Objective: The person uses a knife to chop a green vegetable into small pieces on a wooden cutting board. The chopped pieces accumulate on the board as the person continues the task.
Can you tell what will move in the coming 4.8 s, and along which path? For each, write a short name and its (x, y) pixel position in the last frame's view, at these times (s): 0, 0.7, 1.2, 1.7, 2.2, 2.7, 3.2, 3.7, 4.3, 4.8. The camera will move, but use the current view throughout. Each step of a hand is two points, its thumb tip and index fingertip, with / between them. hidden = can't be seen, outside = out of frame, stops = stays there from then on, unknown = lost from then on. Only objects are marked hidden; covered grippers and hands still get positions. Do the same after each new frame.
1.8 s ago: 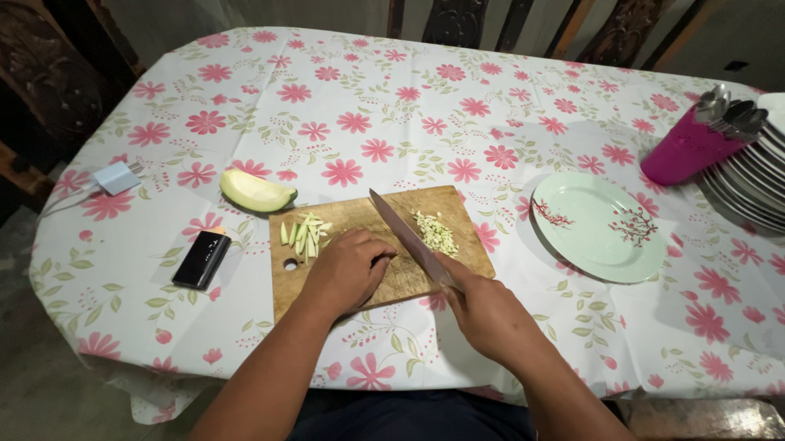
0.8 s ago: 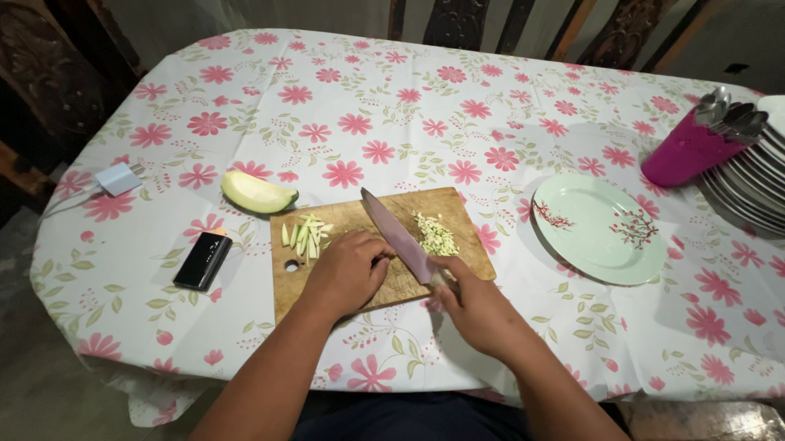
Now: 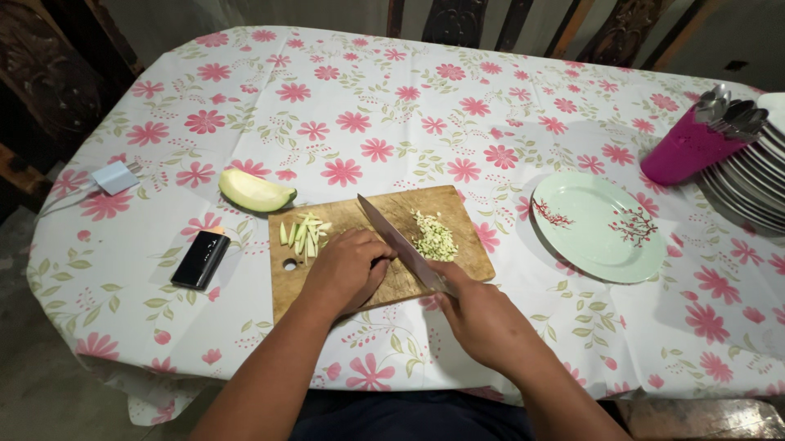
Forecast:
large kitchen knife: (406, 250) (413, 246) (405, 248) (401, 241) (403, 248) (394, 237) (415, 247) (404, 250) (392, 238) (414, 248)
right hand: (440, 297)/(432, 262) (445, 293)/(443, 261) (437, 293)/(429, 260) (431, 285)/(427, 252) (436, 290)/(428, 256) (422, 286)/(419, 251) (445, 288)/(441, 256) (437, 292)/(432, 259) (422, 283)/(418, 249) (446, 291)/(442, 257)

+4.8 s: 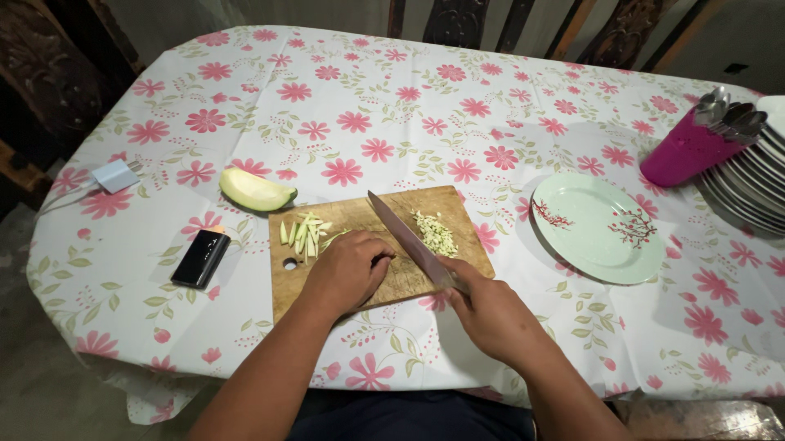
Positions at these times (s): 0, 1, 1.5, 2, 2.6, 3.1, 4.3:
large kitchen knife: (415, 247) (400, 244) (403, 248) (397, 244) (393, 239) (411, 248) (392, 240)
right hand: (447, 291)/(443, 256) (433, 289)/(426, 253) (437, 293)/(428, 257) (427, 286)/(420, 250) (422, 286)/(415, 251) (446, 293)/(439, 257) (422, 287)/(418, 252)

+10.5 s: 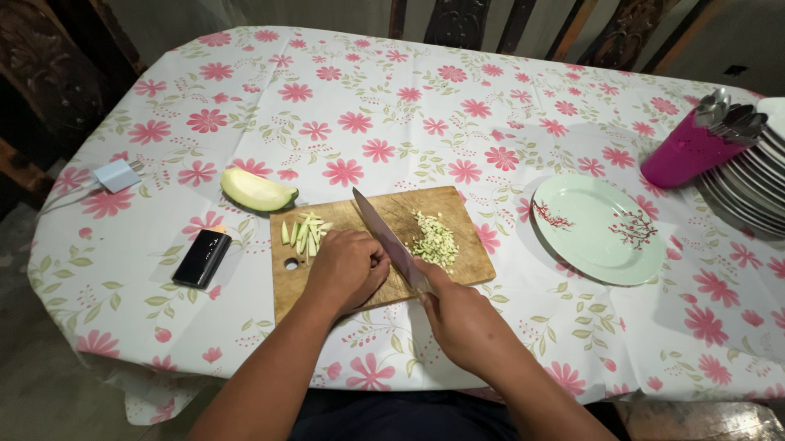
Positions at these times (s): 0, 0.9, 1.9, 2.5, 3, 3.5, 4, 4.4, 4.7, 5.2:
large kitchen knife: (394, 247) (404, 245) (415, 242) (411, 245) (407, 247) (398, 238) (401, 240) (411, 248) (408, 253) (397, 242)
left hand: (387, 261)/(377, 264) (386, 258)/(377, 257) (345, 242)/(337, 236) (391, 266)/(387, 259) stops
right hand: (424, 297)/(421, 263) (434, 291)/(430, 256) (442, 281)/(440, 251) (440, 288)/(435, 254) (441, 295)/(434, 258) (425, 287)/(423, 252) (430, 283)/(425, 249) (442, 298)/(437, 260) (441, 301)/(431, 261) (428, 290)/(423, 255)

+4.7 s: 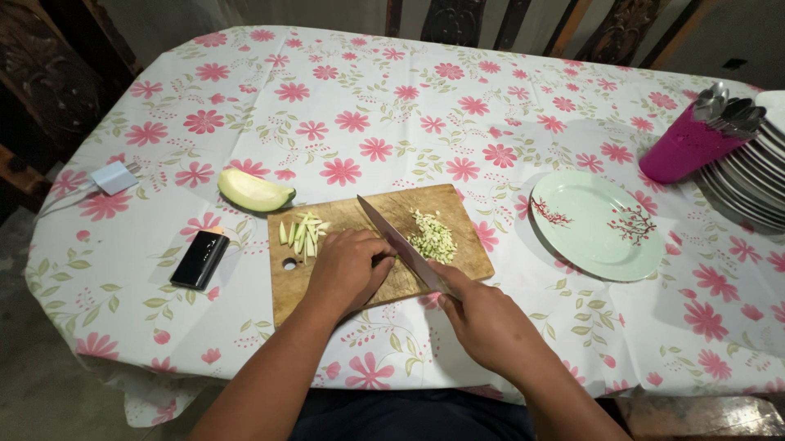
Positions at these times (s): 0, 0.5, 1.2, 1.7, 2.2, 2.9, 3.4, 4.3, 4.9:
large kitchen knife: (407, 251) (396, 240) (409, 249) (406, 250) (394, 240) (407, 247) (395, 240) (406, 249) (395, 240)
right hand: (441, 299)/(430, 259) (427, 289)/(422, 253) (441, 294)/(432, 254) (440, 296)/(430, 255) (424, 287)/(418, 250) (438, 290)/(430, 254) (425, 285)/(419, 248) (441, 295)/(429, 253) (427, 285)/(422, 250)

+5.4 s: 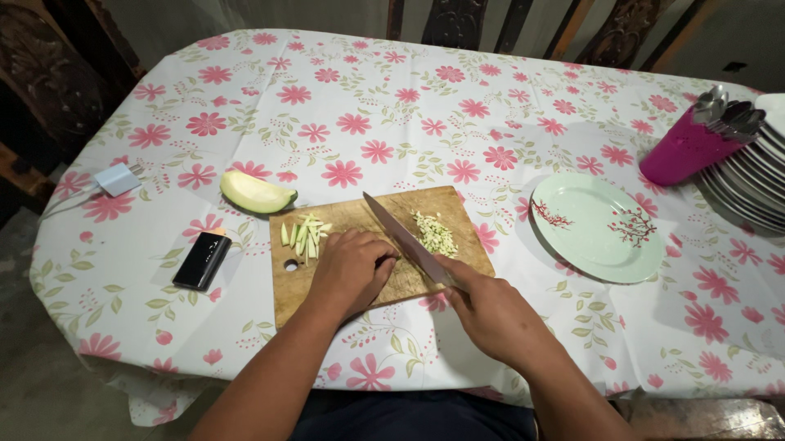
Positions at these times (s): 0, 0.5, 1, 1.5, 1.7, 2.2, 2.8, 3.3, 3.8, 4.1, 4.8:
large kitchen knife: (413, 247) (409, 252) (400, 242) (414, 247) (409, 248) (398, 241) (416, 251) (407, 250) (396, 241) (414, 251) (400, 246)
right hand: (446, 290)/(435, 253) (442, 296)/(432, 254) (429, 286)/(423, 249) (445, 289)/(438, 254) (440, 291)/(434, 255) (428, 286)/(422, 248) (450, 297)/(444, 261) (441, 296)/(430, 254) (430, 287)/(423, 250) (447, 295)/(438, 255) (431, 294)/(425, 254)

